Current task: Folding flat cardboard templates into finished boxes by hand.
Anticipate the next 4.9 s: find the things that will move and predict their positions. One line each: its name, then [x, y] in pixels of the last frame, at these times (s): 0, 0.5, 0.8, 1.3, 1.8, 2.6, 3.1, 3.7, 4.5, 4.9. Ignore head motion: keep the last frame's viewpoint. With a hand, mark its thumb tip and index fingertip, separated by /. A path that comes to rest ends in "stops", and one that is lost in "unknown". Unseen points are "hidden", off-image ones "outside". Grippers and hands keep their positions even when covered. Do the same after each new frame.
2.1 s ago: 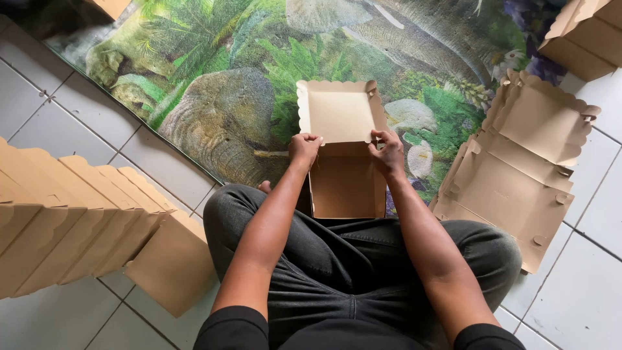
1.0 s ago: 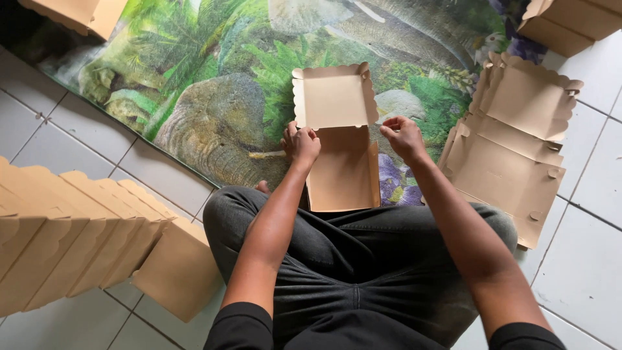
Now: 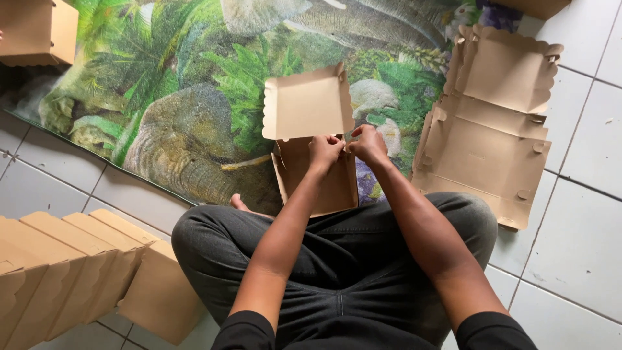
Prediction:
left hand: [343, 145]/[343, 145] [342, 145]/[343, 145] [342, 152]/[346, 147] [343, 148]/[345, 149] [354, 149]/[351, 145] [335, 158]/[335, 155] [276, 156]/[271, 156] [269, 159]/[275, 156] [277, 166]/[276, 164] [278, 166]/[273, 161]
right hand: [352, 147]/[352, 137] [349, 147]/[351, 140] [347, 149]/[351, 140] [347, 150]/[358, 141] [357, 145]/[354, 140] [350, 151]/[356, 134] [331, 155]/[362, 114] [281, 153]/[280, 148] [281, 166]/[278, 160] [279, 166]/[277, 161]

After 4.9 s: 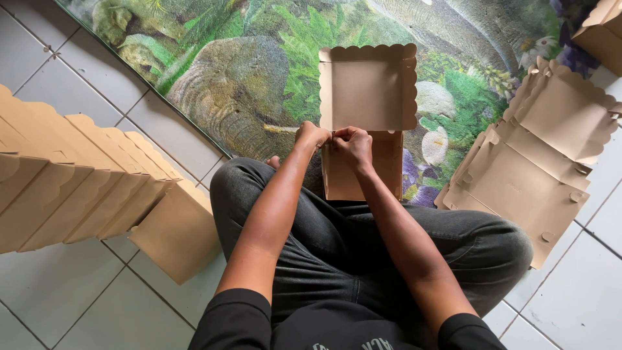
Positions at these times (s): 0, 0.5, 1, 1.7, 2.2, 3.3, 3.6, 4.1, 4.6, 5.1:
left hand: [329, 141]/[323, 135] [332, 138]/[320, 132] [330, 140]/[321, 133] [333, 138]/[323, 132] [330, 140]/[319, 133] [332, 132]/[323, 130] [330, 137]/[322, 129] [329, 137]/[321, 135] [319, 137]/[323, 138] [358, 112]/[305, 108]
right hand: [333, 141]/[332, 135] [333, 139]/[330, 135] [337, 142]/[330, 134] [335, 140]/[332, 132] [333, 141]/[333, 134] [327, 140]/[324, 130] [328, 138]/[327, 132] [329, 142]/[336, 137] [335, 148]/[342, 144] [425, 100]/[434, 99]

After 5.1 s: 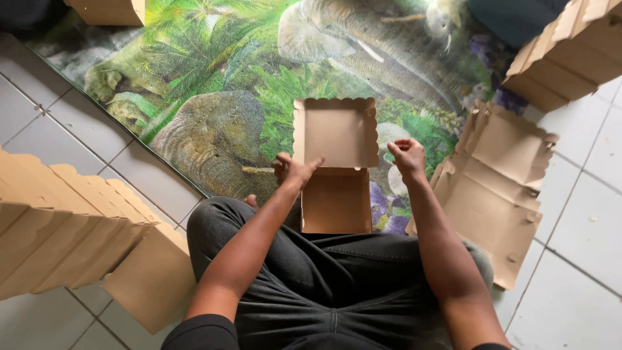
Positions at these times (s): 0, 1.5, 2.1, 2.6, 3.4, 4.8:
brown cardboard box with scalloped lid: [335, 164] [343, 160] [347, 162] stops
left hand: [328, 157]/[281, 155] [380, 86]/[376, 78] [376, 102]/[371, 100] [373, 109]/[373, 107] [376, 109]/[377, 106] [376, 113]/[378, 109]
right hand: [388, 143]/[396, 142] [380, 114]/[382, 101] [383, 111]/[383, 99] [385, 114]/[383, 102] [379, 110]/[387, 107] [385, 109]/[385, 103]

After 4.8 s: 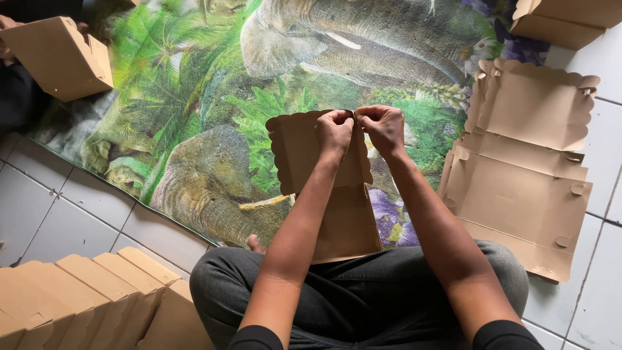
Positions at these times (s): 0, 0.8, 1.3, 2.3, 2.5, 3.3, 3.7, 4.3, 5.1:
brown cardboard box with scalloped lid: [332, 185] [332, 185] [332, 185] [327, 185] [322, 187] [317, 192] stops
left hand: [352, 120]/[353, 114] [350, 121]/[354, 114] [355, 125]/[356, 116] [275, 153]/[253, 128] [274, 143]/[271, 129] [269, 146]/[269, 143] [267, 144]/[259, 140] [268, 145]/[261, 136] [272, 145]/[264, 137]
right hand: [358, 117]/[356, 109] [354, 114]/[354, 110] [359, 113]/[358, 109] [360, 115]/[360, 116] [354, 116]/[358, 119] [259, 143]/[265, 140] [274, 143]/[272, 142] stops

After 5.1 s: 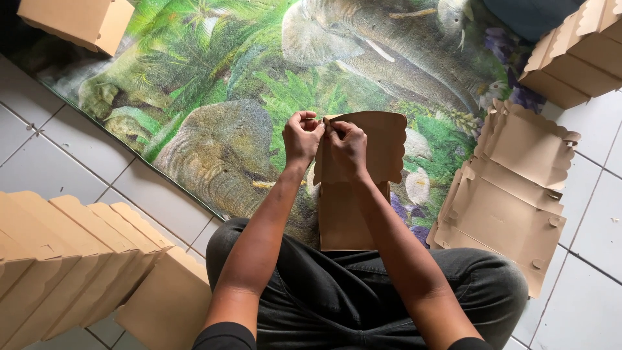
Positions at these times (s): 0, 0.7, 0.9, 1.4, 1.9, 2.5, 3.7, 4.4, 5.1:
brown cardboard box with scalloped lid: [358, 181] [360, 180] [360, 179] [362, 180] [361, 179] [360, 177] [356, 163] [355, 179] [351, 179]
left hand: [323, 126]/[316, 117] [324, 126]/[319, 114] [325, 125]/[324, 121] [324, 127]/[324, 117] [322, 127]/[324, 118] [321, 124]/[323, 119] [322, 117]/[319, 122] [327, 186]/[310, 184] [327, 196]/[312, 201]
right hand: [329, 126]/[326, 124] [330, 129]/[327, 125] [330, 128]/[327, 123] [330, 127]/[330, 120] [328, 128]/[328, 121] [328, 125]/[325, 120] [401, 112]/[398, 101] [409, 203]/[401, 184] [389, 195]/[398, 193]

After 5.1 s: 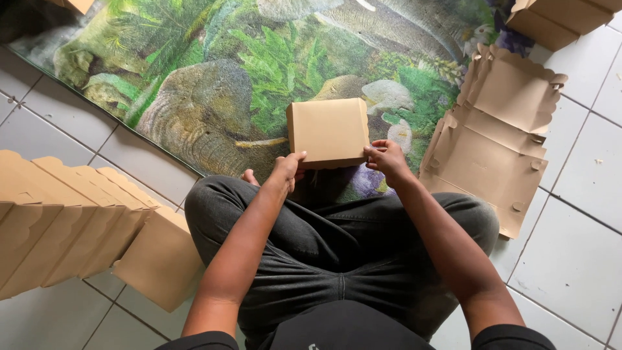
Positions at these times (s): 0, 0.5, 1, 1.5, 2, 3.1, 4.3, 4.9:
brown cardboard box with scalloped lid: [328, 133] [328, 132] [328, 132] [331, 130] [331, 125] [326, 126] [326, 117] [323, 110]
left hand: [306, 152]/[293, 159] [309, 157]/[299, 160] [304, 148]/[282, 132] [308, 120]/[300, 120] [308, 119]/[297, 107] [310, 164]/[295, 138] [295, 133]/[293, 126] [294, 125]/[293, 121]
right hand: [364, 145]/[374, 145] [361, 150]/[367, 146] [361, 146]/[374, 131] [357, 125]/[362, 110] [357, 116]/[364, 99] [337, 164]/[361, 119] [353, 128]/[358, 120] [356, 120]/[354, 117]

